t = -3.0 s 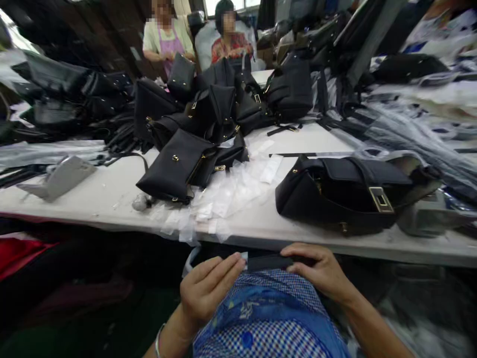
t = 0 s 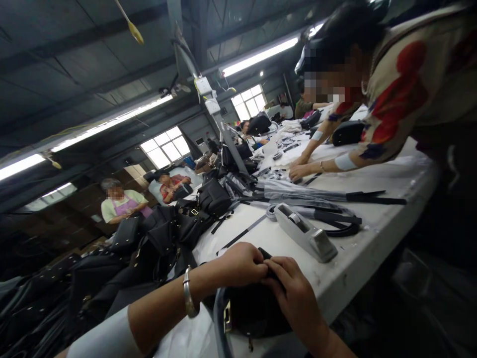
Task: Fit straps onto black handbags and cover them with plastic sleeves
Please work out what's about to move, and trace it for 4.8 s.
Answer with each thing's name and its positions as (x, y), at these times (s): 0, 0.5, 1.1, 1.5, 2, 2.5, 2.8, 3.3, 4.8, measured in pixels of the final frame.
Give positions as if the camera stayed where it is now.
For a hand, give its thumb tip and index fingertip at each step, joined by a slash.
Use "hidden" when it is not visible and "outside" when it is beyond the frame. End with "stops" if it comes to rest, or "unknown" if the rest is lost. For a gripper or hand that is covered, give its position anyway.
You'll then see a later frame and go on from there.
black handbag with gold clasp: (257, 303) (256, 299) (256, 301) (264, 299) (266, 297) (264, 299) (266, 298) (266, 300) (202, 334)
black strap in plastic sleeve: (220, 318) (216, 331) outside (222, 350) outside (241, 356) (245, 353) (253, 354) (197, 297)
left hand: (265, 266)/(259, 278) (268, 272)/(266, 259) (269, 278)/(267, 269) (265, 283)/(264, 271) (268, 275)/(259, 262) (271, 273)/(267, 277) (272, 274)/(266, 274) (271, 278)/(269, 272) outside
right hand: (269, 272)/(261, 261) (266, 270)/(263, 264) (272, 268)/(272, 271) (326, 277)/(326, 281) (279, 275)/(279, 277) (272, 272)/(270, 273) (275, 273)/(275, 275) (276, 277)/(276, 273) (224, 281)/(201, 255)

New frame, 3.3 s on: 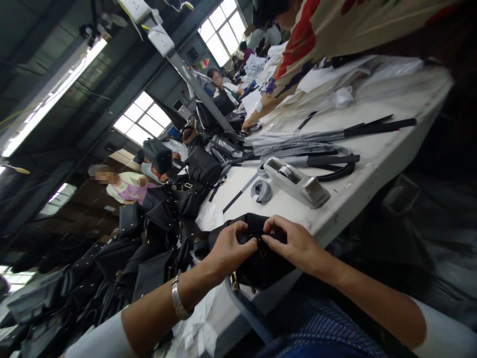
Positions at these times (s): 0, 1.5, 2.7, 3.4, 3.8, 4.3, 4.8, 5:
black handbag with gold clasp: (257, 259) (191, 307) (191, 307) (236, 258) (219, 277) (217, 287) (212, 287) (207, 291)
black strap in plastic sleeve: (246, 306) (183, 275) (141, 283) (230, 259) (208, 262) (164, 267) (209, 318) (207, 322)
left hand: (259, 240)/(259, 233) (186, 322)/(194, 319) (94, 284)/(143, 260) (187, 242)/(193, 230) (149, 256)/(148, 233) (142, 284)/(148, 265) (130, 279)/(142, 259) (131, 280)/(132, 252)
right hand: (265, 237)/(266, 233) (205, 258)/(174, 239) unknown

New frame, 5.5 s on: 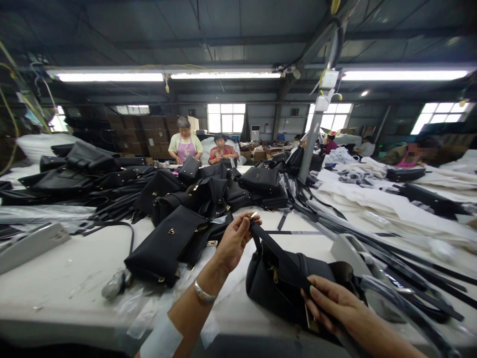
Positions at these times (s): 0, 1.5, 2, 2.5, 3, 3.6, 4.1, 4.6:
black handbag with gold clasp: (295, 287) (306, 304) (308, 305) (309, 305) (305, 301) (304, 296) (304, 300) (302, 302)
black strap in plastic sleeve: (328, 316) (348, 251) (343, 271) (350, 278) (339, 277) (339, 286) (339, 283) (331, 281)
left hand: (248, 217)/(253, 214) (317, 262)/(317, 250) (318, 269)/(322, 250) (320, 274)/(321, 260) (326, 276)/(328, 260) (322, 292)/(318, 281) (324, 292)/(315, 273) (315, 276)/(317, 274)
right hand: (305, 287)/(307, 303) (390, 183)/(378, 187) (328, 246)/(316, 244) (362, 250)/(349, 245) (364, 256)/(358, 253) (367, 257)/(365, 257) (344, 269)/(337, 263) (335, 272)/(324, 265)

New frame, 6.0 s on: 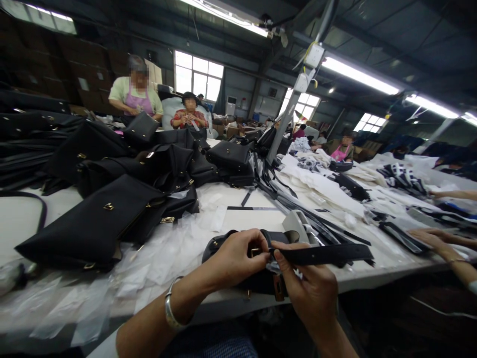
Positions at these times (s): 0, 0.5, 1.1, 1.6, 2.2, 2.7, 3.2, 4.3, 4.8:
black handbag with gold clasp: (255, 271) (252, 272) (251, 275) (251, 268) (257, 273) (258, 272) (257, 271) (257, 260) (257, 257)
black strap in plastic sleeve: (287, 259) (282, 250) (279, 257) (281, 255) (283, 252) (279, 254) (279, 257) (285, 261) (284, 258)
left hand: (270, 256)/(269, 256) (268, 256)/(267, 245) (265, 264)/(268, 256) (262, 262)/(265, 261) (268, 254)/(264, 242) (269, 263)/(266, 249) (269, 265)/(267, 251) (263, 273)/(266, 256) (270, 279)/(267, 253)
right hand: (278, 254)/(270, 244) (271, 245)/(267, 238) (281, 243)/(274, 239) (268, 251)/(264, 246) (277, 245)/(271, 241) (283, 241)/(278, 237) (288, 243)/(279, 242) (307, 244)/(302, 243) (296, 244)/(291, 238)

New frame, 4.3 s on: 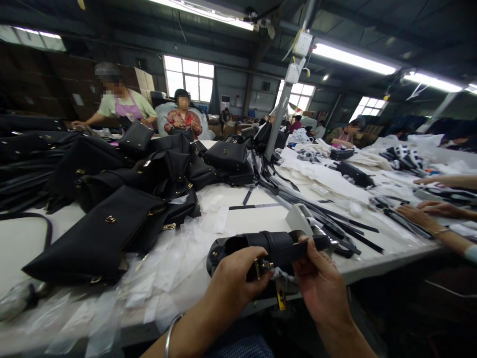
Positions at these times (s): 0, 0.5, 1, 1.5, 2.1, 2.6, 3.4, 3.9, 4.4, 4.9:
black handbag with gold clasp: (259, 261) (258, 257) (257, 267) (255, 280) (256, 281) (260, 276) (257, 281) (258, 290) (252, 280) (248, 287)
black strap in plastic sleeve: (287, 259) (286, 257) (285, 266) (284, 264) (282, 265) (298, 280) (274, 267) (254, 265) (223, 240) (231, 235)
left hand: (266, 272)/(268, 256) (273, 279)/(269, 253) (265, 274)/(263, 254) (264, 260)/(268, 250) (263, 259)/(262, 246) (258, 263)/(258, 241) (256, 260)/(253, 240) (240, 247)/(239, 236) (170, 250)/(170, 248) (223, 251)/(228, 233)
right hand: (308, 240)/(303, 239) (296, 241)/(291, 235) (284, 254)/(278, 247) (277, 253)/(271, 245) (268, 262)/(261, 250) (376, 209)/(360, 212) (290, 249)/(309, 273) (252, 265)/(253, 242) (257, 245)/(254, 232) (249, 238)/(243, 222)

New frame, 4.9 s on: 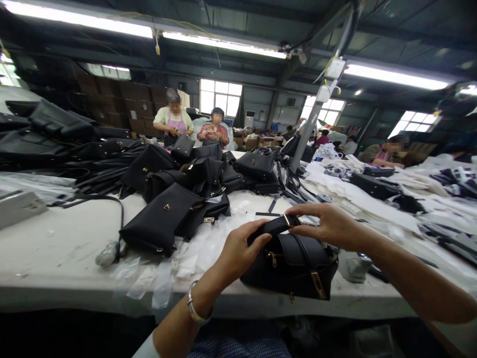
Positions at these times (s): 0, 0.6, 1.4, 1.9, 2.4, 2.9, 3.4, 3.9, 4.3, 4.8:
black strap in plastic sleeve: (274, 226) (266, 211) (269, 213) (282, 217) (332, 214) (290, 237) (282, 240) (277, 236) (273, 238) (259, 247)
left hand: (268, 236)/(270, 224) (287, 232)/(286, 221) (282, 232)/(283, 220) (281, 251)/(283, 237) (281, 251)/(280, 237) (278, 247)/(276, 236) (283, 255)/(281, 240) (274, 246)/(273, 234) (275, 249)/(276, 236) (209, 252)/(210, 248)
right hand: (291, 228)/(283, 217) (290, 218)/(282, 211) (291, 220)/(284, 213) (303, 218)/(297, 208) (386, 129)/(360, 138) (296, 237)/(310, 250) (286, 242)/(299, 254) (280, 245)/(278, 234) (281, 254)/(276, 248) (290, 248)/(285, 246)

